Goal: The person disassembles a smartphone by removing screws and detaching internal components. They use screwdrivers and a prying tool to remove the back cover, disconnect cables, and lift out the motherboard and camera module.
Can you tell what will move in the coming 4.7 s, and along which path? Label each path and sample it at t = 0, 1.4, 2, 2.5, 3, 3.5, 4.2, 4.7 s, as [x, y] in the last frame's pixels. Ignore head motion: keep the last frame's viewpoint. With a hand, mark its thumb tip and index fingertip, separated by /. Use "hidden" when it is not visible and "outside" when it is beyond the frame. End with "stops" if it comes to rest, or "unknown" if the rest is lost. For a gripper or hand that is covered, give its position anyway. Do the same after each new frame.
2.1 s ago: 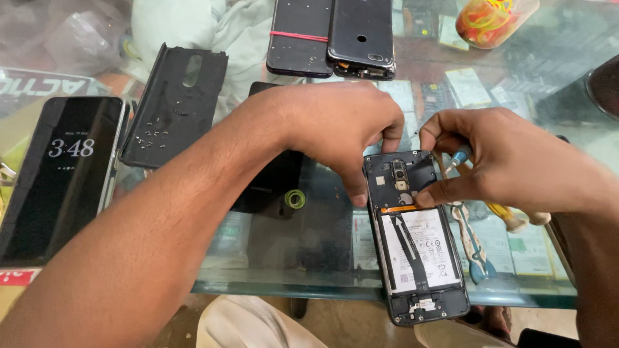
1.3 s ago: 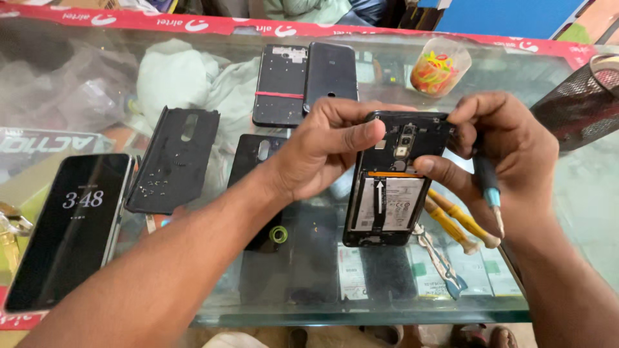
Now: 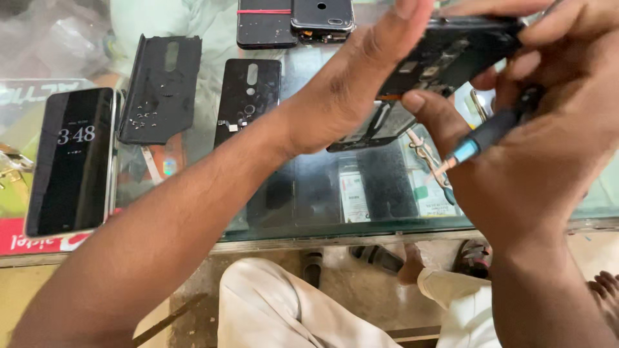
opened black smartphone with exposed battery: [416, 85] outside outside outside outside stops
black and teal screwdriver: [488, 132] outside outside outside outside outside outside outside
left hand: [417, 15]/[479, 39] outside outside outside outside outside outside outside
right hand: [425, 124]/[519, 76] outside outside outside outside outside outside outside

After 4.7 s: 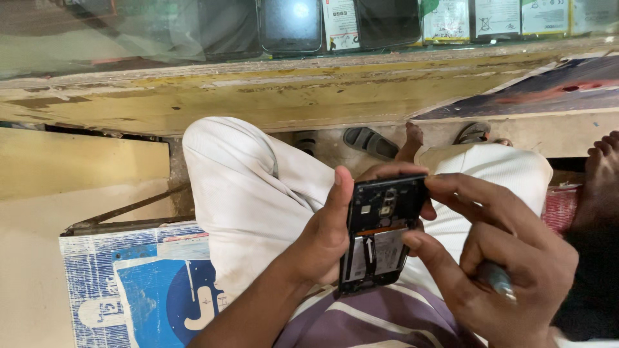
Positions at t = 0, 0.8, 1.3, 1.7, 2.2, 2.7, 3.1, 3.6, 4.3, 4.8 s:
opened black smartphone with exposed battery: [383, 232] [381, 212] [370, 203] [363, 172] [369, 213] [371, 212] [364, 205] [358, 197] [361, 201] [366, 202]
black and teal screwdriver: [497, 278] [402, 238] [392, 234] [401, 207] [453, 232] [381, 240] [367, 237] [360, 234] [366, 240] [369, 239]
left hand: [333, 162]/[422, 173] [324, 164]/[405, 135] [341, 178]/[399, 136] [344, 179]/[376, 142] [295, 151]/[380, 138] [295, 154]/[382, 141] [291, 154]/[365, 135] [282, 153]/[353, 124] [330, 190]/[360, 126] [337, 192]/[369, 126]
right hand: [416, 234]/[474, 275] [409, 255]/[404, 217] [412, 269]/[401, 231] [411, 240]/[408, 199] [438, 236]/[442, 201] [397, 267]/[390, 230] [379, 270]/[372, 228] [361, 260]/[362, 224] [368, 257]/[370, 224] [371, 258]/[374, 224]

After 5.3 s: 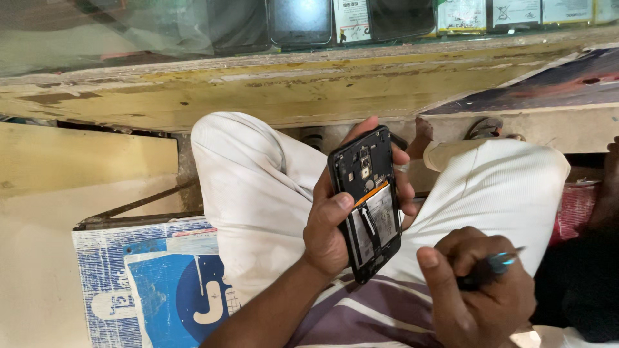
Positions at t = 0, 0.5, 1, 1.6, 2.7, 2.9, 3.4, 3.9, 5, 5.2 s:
opened black smartphone with exposed battery: [368, 203] [379, 205] [386, 208] [374, 238] [381, 277] [380, 278] [391, 277] [394, 279] [407, 281] [391, 277]
black and teal screwdriver: [491, 267] [491, 212] [514, 290] [463, 301] [426, 257] [422, 252] [576, 285] [467, 268] [536, 231] [500, 200]
left hand: [346, 197]/[373, 127] [389, 238]/[393, 154] [405, 223]/[393, 161] [377, 250]/[400, 172] [378, 272]/[406, 197] [381, 274]/[404, 197] [374, 286]/[419, 211] [373, 296]/[418, 231] [391, 307]/[428, 246] [374, 277]/[420, 230]
right hand: [423, 243]/[449, 255] [385, 216]/[448, 225] [394, 228]/[452, 274] [375, 234]/[443, 256] [390, 269]/[423, 237] [394, 271]/[409, 229] [441, 283]/[510, 253] [472, 291]/[449, 242] [487, 278]/[455, 259] [475, 247]/[443, 226]

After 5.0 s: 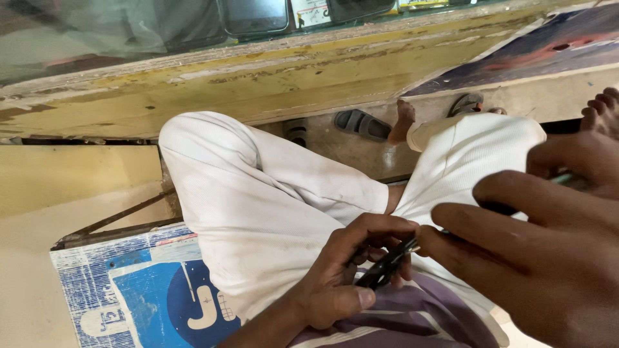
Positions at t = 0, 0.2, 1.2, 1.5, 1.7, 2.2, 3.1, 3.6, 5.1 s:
opened black smartphone with exposed battery: [385, 268] [367, 266] [342, 227] [340, 218] [336, 216] [338, 209] [320, 105] [318, 122] [279, 36]
black and teal screwdriver: [508, 205] [469, 176] [445, 109] [438, 96] [441, 100] [432, 101] [518, 6] [476, 11] hidden
left hand: [368, 297]/[406, 230] [348, 269]/[395, 215] [319, 214]/[382, 172] [318, 210]/[381, 162] [310, 214]/[373, 163] [307, 201]/[369, 147] [221, 82]/outside [266, 93]/[352, 40] outside
right hand: [463, 257]/[431, 241] [448, 228]/[415, 209] [415, 149]/[425, 120] [416, 170]/[451, 118] [394, 194]/[408, 122] [394, 196]/[426, 116] [422, 137]/[479, 11] [427, 65]/[375, 19] unknown

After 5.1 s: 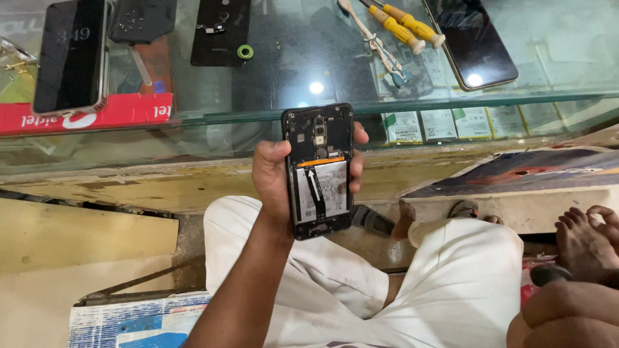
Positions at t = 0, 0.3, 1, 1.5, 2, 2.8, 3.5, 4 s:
opened black smartphone with exposed battery: [320, 170] [322, 143] [322, 125] [333, 175] [351, 226] [347, 221] [345, 231] [344, 233]
black and teal screwdriver: [549, 276] [512, 254] [453, 219] [376, 145] [394, 211] [387, 202] [387, 193] [455, 196]
left hand: [281, 141]/[348, 125] [287, 119]/[349, 87] [289, 107]/[348, 70] [302, 141]/[350, 134] [320, 199]/[366, 163] [325, 205]/[367, 173] [337, 223]/[372, 178] [318, 223]/[369, 188]

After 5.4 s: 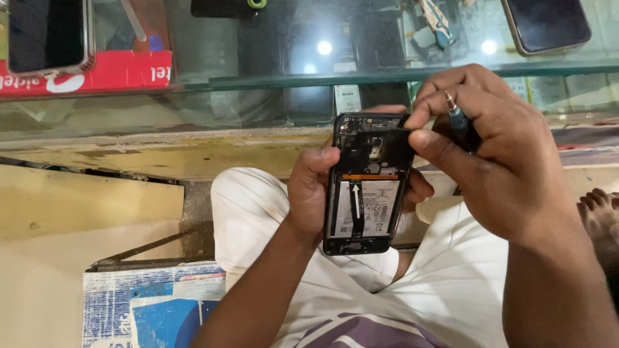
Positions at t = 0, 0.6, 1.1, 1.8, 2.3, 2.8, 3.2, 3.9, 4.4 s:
opened black smartphone with exposed battery: [368, 184] [377, 92] [364, 49] [344, 47] [333, 43] [332, 37] [334, 36] [340, 42] [339, 43]
black and teal screwdriver: [462, 128] [454, 154] [444, 59] [423, 96] [420, 84] [415, 86] [422, 83] [448, 67] [372, 1]
left hand: [333, 148]/[393, 117] [330, 27]/outside outside outside outside outside outside outside outside
right hand: [415, 134]/[422, 120] [404, 138]/[414, 108] [395, 63]/[410, 33] [362, 123]/[386, 43] [356, 123]/[378, 33] [351, 118]/[367, 39] [358, 121]/[373, 38] [408, 111]/[420, 39] [379, 32]/[383, 5]

